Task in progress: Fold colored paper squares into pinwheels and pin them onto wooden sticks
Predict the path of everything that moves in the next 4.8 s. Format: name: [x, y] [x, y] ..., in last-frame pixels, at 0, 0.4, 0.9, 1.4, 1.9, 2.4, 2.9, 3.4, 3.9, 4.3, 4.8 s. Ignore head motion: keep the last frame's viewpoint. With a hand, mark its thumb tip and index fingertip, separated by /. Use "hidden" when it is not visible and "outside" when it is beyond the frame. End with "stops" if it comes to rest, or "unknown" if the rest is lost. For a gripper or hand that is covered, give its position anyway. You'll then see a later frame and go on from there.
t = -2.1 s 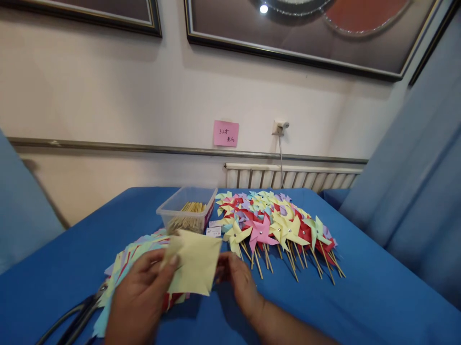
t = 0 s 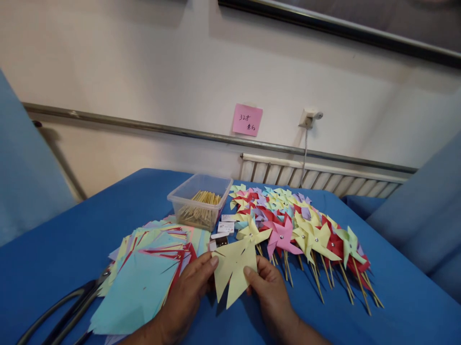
pale yellow paper square: [235, 266] [233, 268] [227, 297] [228, 265] [228, 271] [228, 282] [216, 267] [216, 278] [216, 282] [229, 266] [232, 270]
left hand: [222, 258]/[231, 252] [212, 247]/[228, 243] [234, 279]/[231, 274] [222, 261]/[222, 263] [223, 262]/[233, 257] [228, 271]/[234, 263] [218, 259]/[224, 250] [221, 268]/[225, 259] [220, 268]/[228, 264] [223, 265]/[230, 254] [227, 269]/[227, 274]
right hand: [244, 267]/[242, 269] [244, 269]/[242, 270] [239, 282]/[242, 285] [241, 271]/[242, 267] [247, 262]/[247, 267] [246, 265]/[243, 269] [247, 262]/[244, 259] [235, 294]/[226, 283] [229, 308]/[226, 284] [232, 291]/[231, 269] [230, 296]/[231, 297]

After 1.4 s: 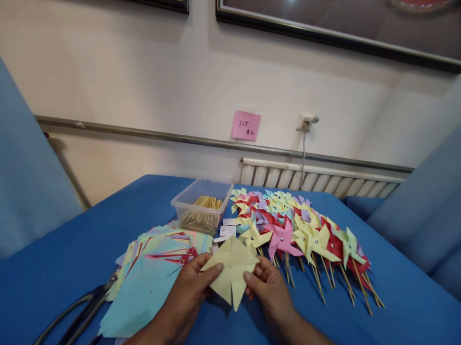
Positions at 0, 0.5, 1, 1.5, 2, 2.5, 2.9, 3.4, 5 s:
pale yellow paper square: [231, 267] [232, 273] [232, 284] [220, 270] [220, 280] [220, 284] [232, 269] [235, 272] [235, 271]
left hand: [226, 263]/[225, 266] [227, 264]/[236, 259] [232, 273]/[237, 265] [222, 261]/[227, 253] [224, 271]/[228, 262] [224, 270]/[231, 266] [226, 267]/[233, 257] [230, 271]/[230, 277] [235, 273]/[232, 261]
right hand: [244, 273]/[245, 269] [250, 264]/[249, 270] [248, 267]/[246, 271] [250, 264]/[246, 261] [238, 295]/[230, 285] [233, 308]/[230, 285] [236, 293]/[234, 272] [233, 297]/[235, 298] [261, 268]/[258, 250]

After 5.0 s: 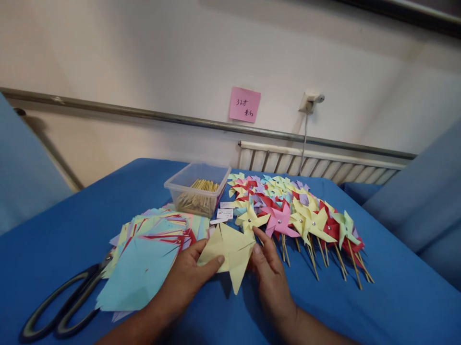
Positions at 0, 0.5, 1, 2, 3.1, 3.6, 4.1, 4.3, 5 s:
pale yellow paper square: [229, 252] [230, 254] [233, 281] [233, 266] [218, 254] [219, 261] [221, 259] [224, 260] [227, 266]
left hand: [228, 254]/[226, 243] [227, 254]/[225, 245] [226, 280]/[227, 266] [232, 264]/[237, 257] [217, 247]/[224, 241] [221, 253]/[227, 247] [223, 254]/[229, 249] [227, 259]/[228, 252] [235, 268]/[233, 258]

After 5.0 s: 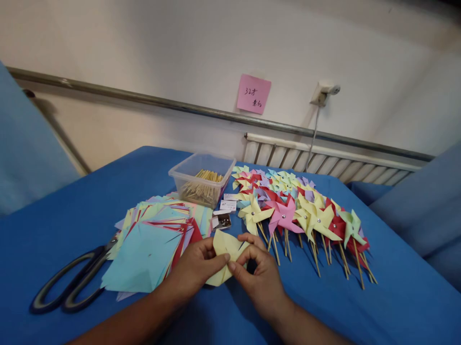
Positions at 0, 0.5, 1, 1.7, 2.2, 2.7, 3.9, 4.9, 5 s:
pale yellow paper square: [228, 256] [229, 255] [231, 257] [241, 256] [234, 259] [232, 258] stops
left hand: [236, 258]/[235, 248] [237, 260]/[236, 246] [237, 259]/[235, 245] [228, 243]/[230, 241] [237, 254]/[236, 247] [235, 253]/[234, 245] [235, 261]/[232, 252] stops

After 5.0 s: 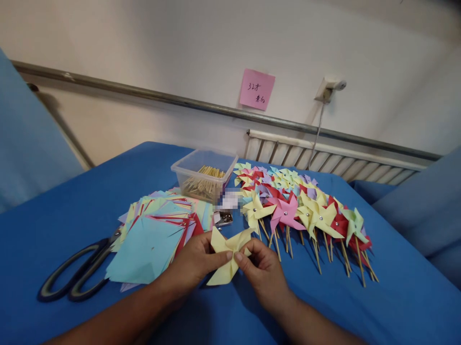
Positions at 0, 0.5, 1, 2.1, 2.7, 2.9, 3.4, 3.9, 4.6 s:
pale yellow paper square: [230, 255] [232, 254] [238, 272] [236, 265] [236, 263] [237, 264] [236, 267] [234, 270] [231, 249]
left hand: [238, 253]/[236, 244] [236, 253]/[237, 240] [242, 274]/[242, 260] [236, 259]/[244, 260] [238, 256]/[237, 265] [239, 258]/[238, 265] [239, 262]/[239, 267] [239, 266]/[238, 268] [236, 247]/[233, 246]
right hand: [236, 254]/[243, 264] [245, 251]/[244, 257] [243, 250]/[243, 233] [245, 253]/[249, 252] [246, 250]/[243, 251] [248, 251]/[242, 252] [248, 252]/[242, 255] [245, 255]/[240, 262] [244, 247]/[247, 244]

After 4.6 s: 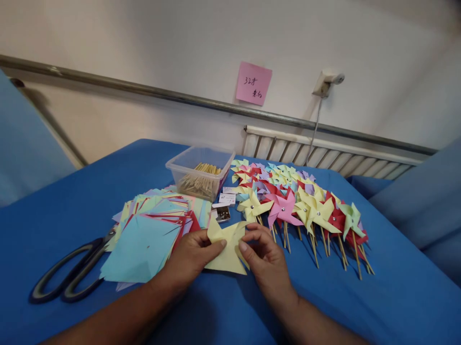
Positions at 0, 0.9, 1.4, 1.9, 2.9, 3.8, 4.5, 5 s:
pale yellow paper square: [228, 246] [232, 253] [231, 251] [231, 256] [222, 247] [226, 252] stops
left hand: [233, 244]/[230, 244] [239, 252]/[235, 254] [235, 250]/[233, 247] [238, 257]/[236, 249] [226, 242]/[226, 238] [234, 251]/[231, 249] stops
right hand: [241, 244]/[244, 241] [238, 250]/[241, 254] [243, 243]/[248, 230] [234, 251]/[242, 230] [232, 262]/[231, 259] [231, 256]/[238, 263] stops

